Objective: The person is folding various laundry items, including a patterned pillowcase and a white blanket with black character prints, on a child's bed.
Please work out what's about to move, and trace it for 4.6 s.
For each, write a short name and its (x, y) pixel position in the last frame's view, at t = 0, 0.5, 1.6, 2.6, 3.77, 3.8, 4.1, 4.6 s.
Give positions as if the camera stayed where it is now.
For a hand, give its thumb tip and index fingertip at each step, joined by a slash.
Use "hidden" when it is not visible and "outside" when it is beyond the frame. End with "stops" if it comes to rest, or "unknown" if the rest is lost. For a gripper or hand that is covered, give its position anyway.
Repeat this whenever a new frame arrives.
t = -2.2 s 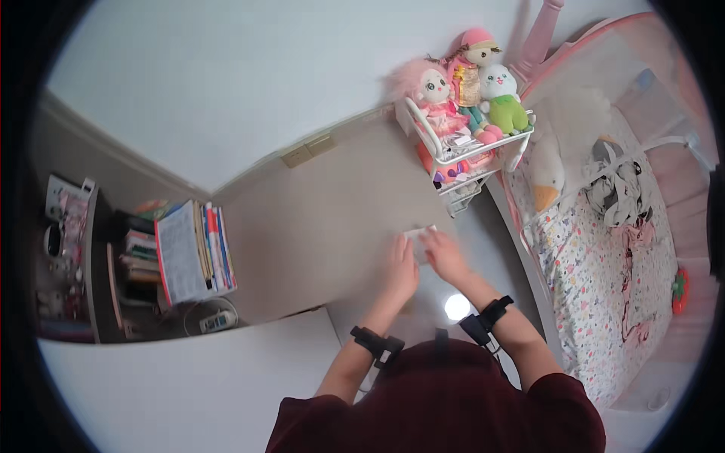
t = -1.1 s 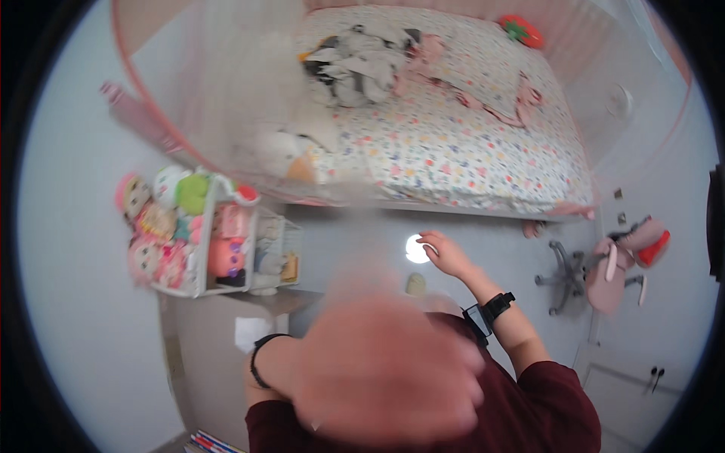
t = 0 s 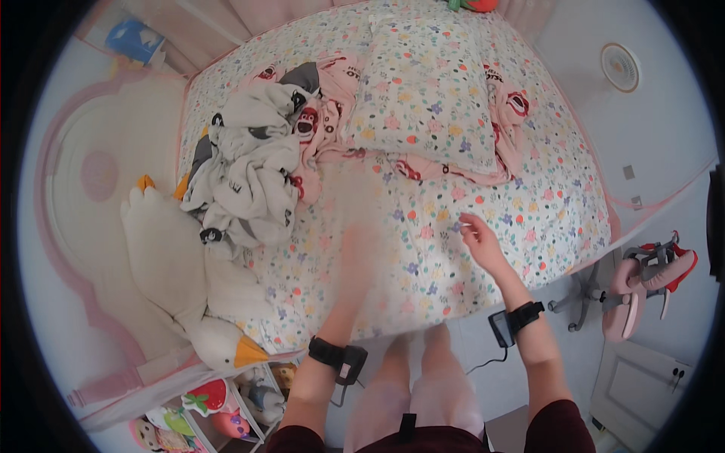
floral pillow: (425, 93) (428, 92) (299, 154) (181, 129) (185, 126) (190, 121) (200, 123) (202, 129)
white goose plush: (170, 260) (170, 260) (170, 260) (170, 260) (171, 247) (171, 245) (185, 265) (183, 265)
white blanket with black prints: (249, 164) (249, 164) (249, 164) (247, 148) (217, 166) stops
left hand: (365, 237)/(360, 224) (371, 145)/(364, 148) (231, 230)/(229, 224) (225, 205)/(210, 199) (206, 202)/(202, 195) (207, 206)/(204, 199) (221, 225)/(217, 215) (220, 228)/(216, 216)
right hand: (464, 232)/(461, 218) (473, 142)/(485, 136) (385, 182)/(396, 170) (222, 193)/(235, 170) (203, 147)/(207, 131) (207, 137)/(211, 118) (227, 147)/(238, 130) (227, 152)/(227, 144)

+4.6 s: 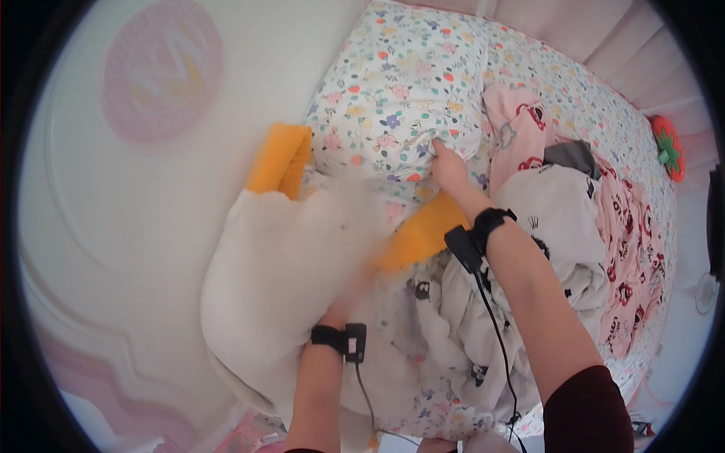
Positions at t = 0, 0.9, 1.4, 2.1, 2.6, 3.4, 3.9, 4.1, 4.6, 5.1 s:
floral pillow: (402, 96) (407, 92) (430, 120) stops
white goose plush: (278, 289) (289, 290) (283, 279) (285, 292) (292, 297) (295, 285) (287, 307) (293, 306) (293, 311) (307, 310)
light blue scrunchie: hidden hidden hidden hidden hidden (366, 180) (424, 344) (432, 344) hidden hidden
left hand: (366, 264)/(369, 245) (371, 261)/(369, 251) (377, 244)/(375, 229) (375, 364)/(363, 350) (326, 276)/(296, 253) (328, 260)/(298, 242) (352, 300)/(321, 284) (385, 384)/(351, 382) (369, 396)/(337, 402) (353, 399)/(330, 401)
right hand: (435, 167)/(437, 152) (450, 152)/(449, 133) (420, 276)/(431, 240) (413, 294)/(421, 267) (348, 195)/(345, 187) (372, 187)/(366, 187) (421, 353)/(425, 355) (429, 351)/(432, 353) (412, 308)/(408, 312) (402, 359)/(404, 354)

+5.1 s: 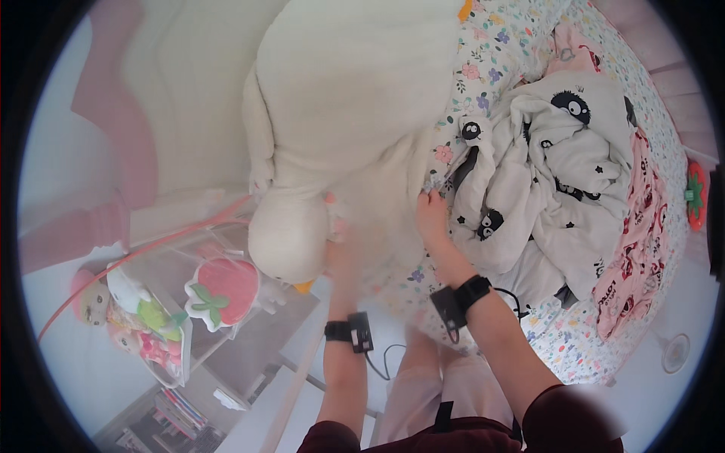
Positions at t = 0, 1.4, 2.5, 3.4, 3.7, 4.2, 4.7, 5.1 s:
white goose plush: (346, 102) (352, 104) (371, 155) (371, 155) (371, 155) (371, 155) (371, 155) hidden
light blue scrunchie: hidden (406, 220) (457, 276) (443, 429) outside outside outside outside
left hand: (347, 231)/(318, 229) (352, 259)/(350, 255) (393, 320)/(388, 321) (365, 417)/(360, 408) outside outside outside outside
right hand: (421, 193)/(422, 194) (401, 239)/(402, 233) (455, 291)/(452, 283) (443, 432)/(442, 428) outside outside outside outside

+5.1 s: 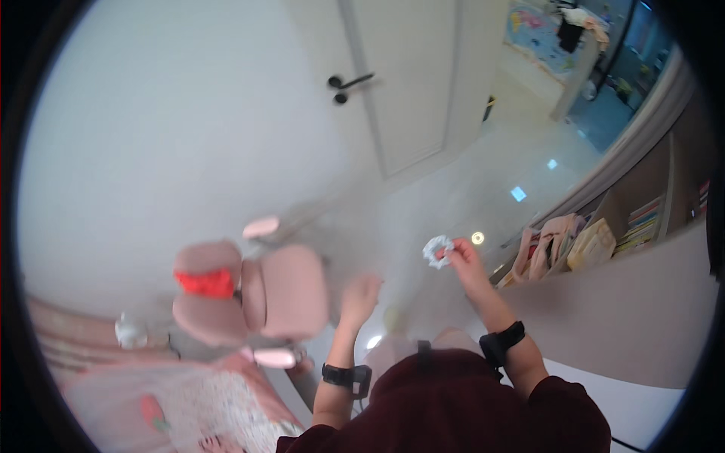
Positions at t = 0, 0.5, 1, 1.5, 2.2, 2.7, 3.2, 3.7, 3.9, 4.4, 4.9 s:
light blue scrunchie: (438, 251) (493, 138) (535, 92) (574, 83) (599, 92) (583, 117) (567, 128) (587, 126) (604, 106) (619, 60) (597, 20)
purple scrunchie: hidden (568, 118) (568, 118) (568, 118) (568, 118) (568, 118) (567, 119) (588, 120) (608, 103) (620, 58) (595, 19)
left hand: (378, 280)/(378, 284) (489, 137)/(487, 136) (529, 91)/(527, 89) (572, 78)/(571, 79) (599, 89)/(597, 89) (583, 114)/(581, 114) (567, 126)/(566, 126) (586, 122)/(584, 123) (606, 105)/(605, 106) (620, 60)/(618, 58) (595, 21)/(593, 18)
right hand: (449, 250)/(445, 247) (501, 138)/(499, 136) (541, 94)/(540, 93) (575, 88)/(575, 88) (605, 97)/(604, 98) (602, 113)/(600, 114) (587, 123)/(585, 124) (596, 117)/(596, 119) (608, 105)/(608, 107) (621, 62)/(617, 57) (600, 22)/(601, 21)

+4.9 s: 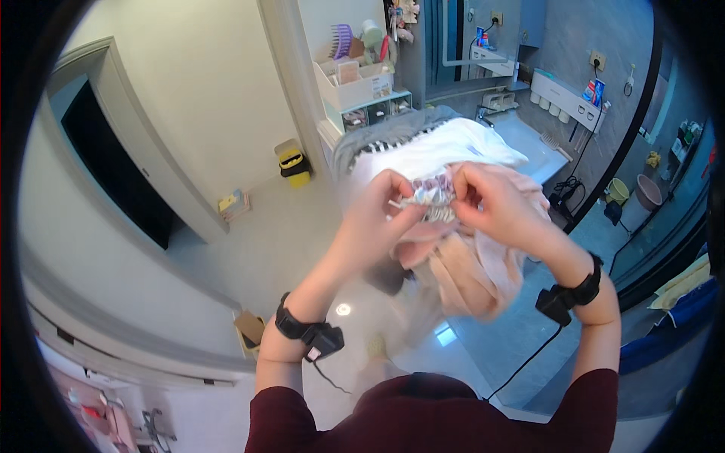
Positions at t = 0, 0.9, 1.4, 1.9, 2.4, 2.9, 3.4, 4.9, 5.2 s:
light blue scrunchie: (428, 198) (387, 119) (387, 119) hidden hidden hidden hidden hidden hidden
purple scrunchie: (432, 183) (401, 116) (401, 116) hidden hidden hidden hidden hidden hidden
left hand: (418, 207)/(405, 196) (391, 144)/(376, 116) (320, 262)/(297, 232) (200, 431)/(194, 422) outside/(164, 451) (135, 444)/(136, 443) outside unknown
right hand: (457, 202)/(464, 190) (436, 140)/(430, 122) (413, 218)/(397, 190) (205, 395)/(199, 386) (158, 417)/(159, 415) (125, 411)/(128, 413) (108, 422)/(111, 424) unknown

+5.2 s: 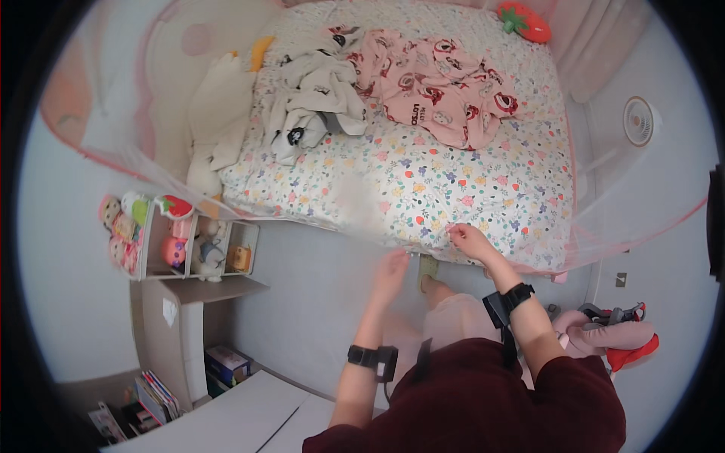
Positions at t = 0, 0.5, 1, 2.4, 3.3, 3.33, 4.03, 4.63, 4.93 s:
left hand: (403, 260)/(403, 254) (438, 228)/(434, 218) (442, 244)/(439, 244) (529, 224)/(530, 219) (505, 183)/(509, 168) (503, 170)/(507, 154) (491, 117)/(487, 101) stops
right hand: (450, 236)/(450, 234) (478, 209)/(485, 217) (487, 223)/(488, 229) (551, 151)/(554, 154) (539, 146)/(539, 151) (538, 142)/(538, 146) (518, 82)/(518, 84) (509, 80)/(509, 79) (512, 87)/(513, 87)

